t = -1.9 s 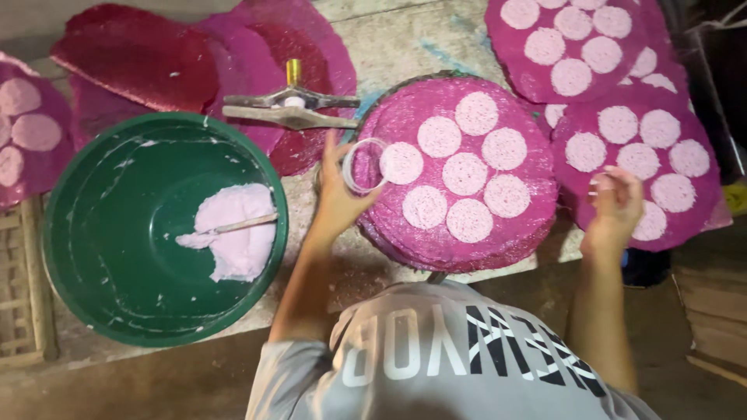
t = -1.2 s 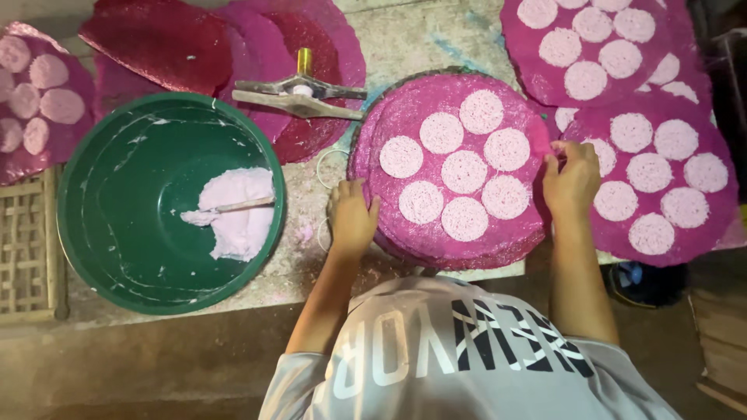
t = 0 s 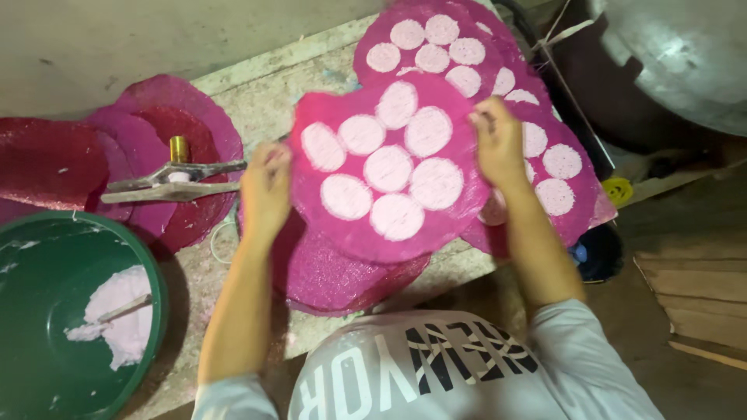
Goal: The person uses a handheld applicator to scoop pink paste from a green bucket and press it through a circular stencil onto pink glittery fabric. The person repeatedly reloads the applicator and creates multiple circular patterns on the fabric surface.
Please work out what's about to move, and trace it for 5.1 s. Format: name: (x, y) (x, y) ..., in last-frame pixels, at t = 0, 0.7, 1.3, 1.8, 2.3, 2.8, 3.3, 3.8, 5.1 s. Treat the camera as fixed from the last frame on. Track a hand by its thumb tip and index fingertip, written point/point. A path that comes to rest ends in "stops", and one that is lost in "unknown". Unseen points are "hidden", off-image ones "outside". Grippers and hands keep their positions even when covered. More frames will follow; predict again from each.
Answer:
wooden hand press with brass nozzle: (177, 180) (177, 180) (177, 180) (179, 195) (180, 175) (206, 185) (318, 174) (264, 227) (267, 219)
white ring stencil: (222, 318) (222, 318) (222, 318) (222, 318) (222, 318) (253, 318) (263, 259) (258, 252) (258, 252)
pink mesh mat with eight paste circles: (388, 167) (474, 137) stops
round pink glittery mat: (338, 266) (354, 201) (322, 210) (249, 249) stops
left hand: (284, 161)/(284, 159) (315, 148)/(307, 135) (264, 265)/(251, 247) (233, 291)/(232, 277) (234, 298)/(229, 281) (253, 315)/(238, 316) (266, 253)/(255, 255) (169, 224)/(200, 217) (199, 214)/(219, 214)
right hand: (470, 114)/(467, 120) (454, 203)/(453, 199) (412, 205)/(417, 196) (226, 194)/(215, 166) (219, 193)/(217, 163) (266, 188)/(249, 189) (369, 217)/(364, 224) (315, 209)/(356, 232) (299, 205)/(336, 215)

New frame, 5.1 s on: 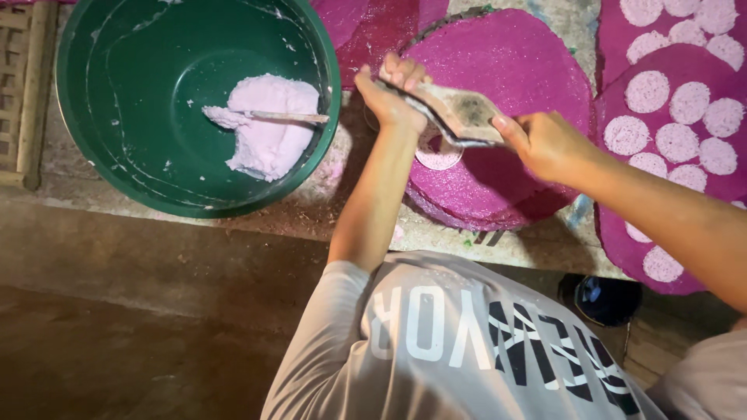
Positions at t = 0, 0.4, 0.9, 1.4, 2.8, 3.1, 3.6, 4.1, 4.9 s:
wooden hand press with brass nozzle: (458, 117) (448, 102) (564, 105) (596, 160) (94, 183) outside (131, 208) (47, 154) (52, 142)
wooden paste spatula: (275, 117) (275, 117) (275, 117) (275, 117) (259, 113) (278, 126) (268, 170) (172, 169) (206, 130)
white ring stencil: (439, 148) (439, 148) (434, 151) (427, 114) stops
left hand: (362, 63)/(388, 76) (350, 47)/(380, 61) (441, 184)/(429, 114) (501, 191)/(524, 107) (126, 217)/(119, 193) outside (143, 217)/(101, 167) (26, 163)/outside (31, 149)/outside
right hand: (495, 121)/(509, 151) (487, 111)/(496, 130) (603, 176)/(549, 170) (604, 232)/(573, 224) (243, 160)/(233, 117) (274, 153)/(275, 142) (127, 245)/(117, 227) (154, 228)/(94, 197) (159, 167)/(137, 143)

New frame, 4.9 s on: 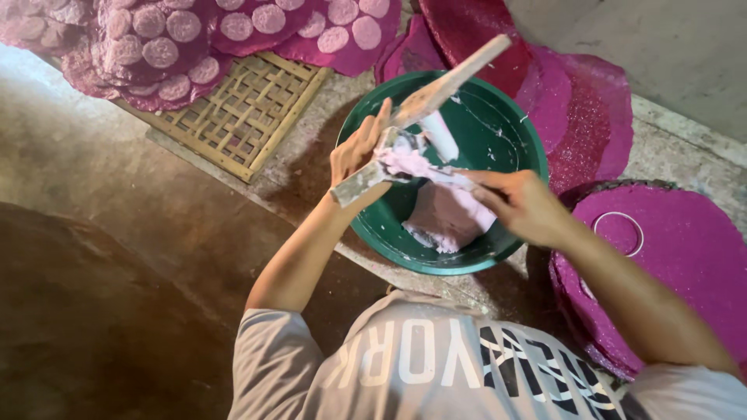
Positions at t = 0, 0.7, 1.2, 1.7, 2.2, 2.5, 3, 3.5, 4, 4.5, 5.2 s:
wooden hand press with brass nozzle: (397, 152) (328, 140) (514, 234) (651, 327) outside outside outside (688, 301) (674, 246) (686, 245) (681, 242)
wooden paste spatula: (458, 180) (469, 182) (485, 197) (501, 212) stops
white ring stencil: (617, 234) (617, 234) (617, 234) (617, 234) (617, 234) (617, 234) (635, 253) (644, 255) stops
round pink glittery mat: (659, 274) (659, 274) (659, 274) (659, 274) (659, 274) (636, 261) (738, 262) stops
left hand: (400, 152)/(385, 100) (354, 160)/(350, 138) (497, 277)/(525, 246) (612, 355)/(654, 336) (672, 337)/(721, 314) (557, 211)/(548, 188) (592, 273)/(618, 261) (639, 182)/(712, 190) (610, 161)/(621, 169) (630, 165)/(638, 172) (629, 162)/(642, 169)
right hand: (479, 190)/(464, 171) (513, 205)/(506, 193) (689, 216)/(618, 152) (719, 380)/outside outside/(726, 371) outside outside (723, 340)/(665, 333) (707, 278)/(685, 316) (722, 275)/(708, 309) (713, 274)/(699, 311)

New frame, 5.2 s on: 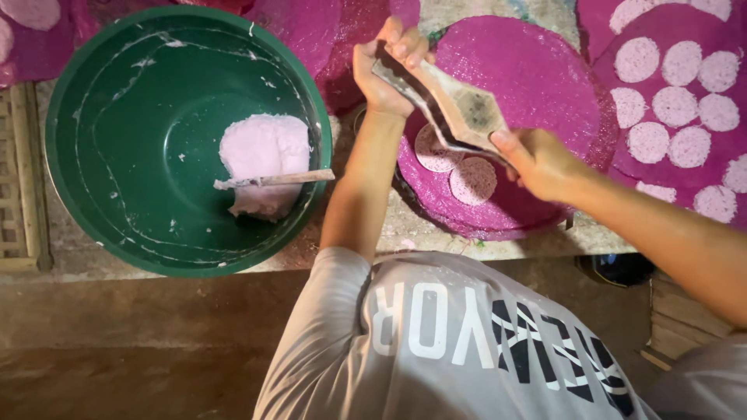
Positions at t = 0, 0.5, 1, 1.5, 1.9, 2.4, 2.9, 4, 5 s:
wooden hand press with brass nozzle: (465, 114) (477, 112) (601, 124) (541, 110) (460, 82) (469, 81) (471, 93) (469, 293) (185, 253)
wooden paste spatula: (278, 178) (278, 178) (278, 178) (278, 178) (278, 178) (278, 178) (278, 178) (278, 178) (242, 195)
white ring stencil: (439, 147) (439, 147) (451, 136) (447, 105) (441, 110) stops
left hand: (376, 48)/(392, 50) (410, 86)/(416, 58) (446, 172)/(458, 95) (472, 70)/(468, 24) (343, 16)/(383, 34) (375, 26)/(394, 44) (378, 30)/(402, 49) (402, 299)/(411, 270) (209, 296)/(211, 290)
right hand: (502, 134)/(513, 169) (511, 155)/(503, 157) (640, 180)/(575, 158) (577, 145)/(535, 163) (502, 90)/(514, 127) (506, 86)/(519, 104) (513, 96)/(524, 129) (595, 322)/(587, 279) (237, 280)/(188, 313)

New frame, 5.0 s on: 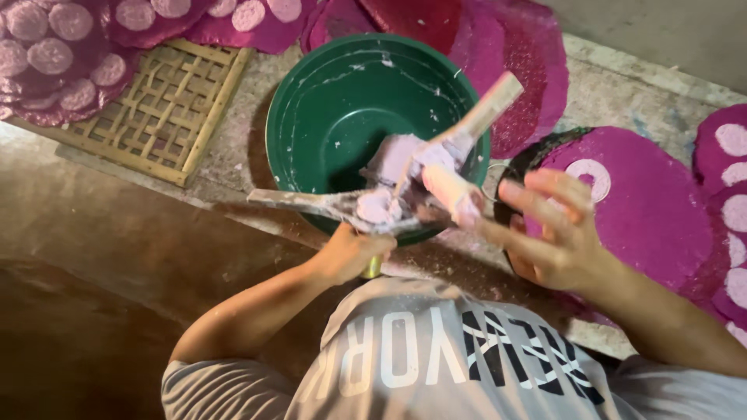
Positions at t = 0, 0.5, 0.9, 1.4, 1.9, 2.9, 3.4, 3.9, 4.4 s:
wooden hand press with brass nozzle: (391, 201) (336, 200) (332, 201) (331, 197) (351, 192) (341, 176) (356, 176) (366, 189) (363, 185)
wooden paste spatula: (431, 184) (412, 183) (409, 198) (405, 216) (474, 192) (389, 168) (392, 187) (475, 189) (478, 194)
left hand: (390, 241)/(392, 237) (352, 192)/(332, 167) (356, 193)/(330, 167) (353, 191)/(327, 165) (370, 192)/(348, 152) (365, 172)/(344, 137) (373, 178)/(364, 148) (389, 198)/(384, 159) (385, 194)/(378, 147)
right hand: (506, 216)/(474, 221) (432, 195)/(426, 185) (426, 161)/(433, 156) (430, 225)/(425, 216) (494, 200)/(475, 193) (435, 189)/(435, 180) (418, 198)/(415, 189) (404, 206)/(405, 194) (403, 202)/(405, 192)

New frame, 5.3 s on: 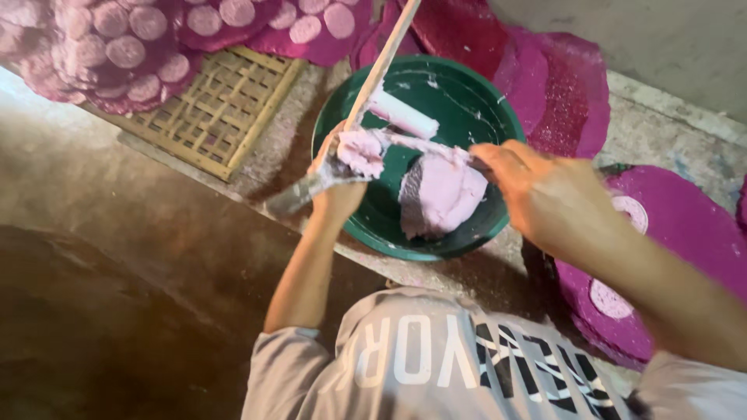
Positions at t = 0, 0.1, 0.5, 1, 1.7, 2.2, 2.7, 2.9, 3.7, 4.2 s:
wooden hand press with brass nozzle: (354, 152) (374, 154) (371, 145) (328, 106) (594, 315) (706, 315) outside outside (705, 280) (697, 258)
wooden paste spatula: (441, 149) (409, 132) (443, 157) (434, 201) (489, 192) stops
round pink glittery mat: (656, 259) (656, 259) (656, 259) (656, 259) (656, 259) (656, 259) (583, 238) (604, 243) (704, 252) (704, 252)
left hand: (376, 154)/(354, 114) (393, 155)/(374, 114) (401, 148)/(380, 124) (350, 126)/(332, 100) (545, 331)/(576, 312) (667, 328)/(684, 301) (535, 178)/(543, 167) (529, 212)/(528, 196) (683, 186)/(712, 182) (648, 169)/(671, 174)
right hand: (505, 183)/(488, 158) (464, 175)/(442, 133) (458, 191)/(447, 163) (456, 217)/(444, 198) (667, 379)/(711, 377) outside/(683, 351) outside/(715, 332) outside/(718, 326) outside/(722, 358) (743, 298)/(692, 326)

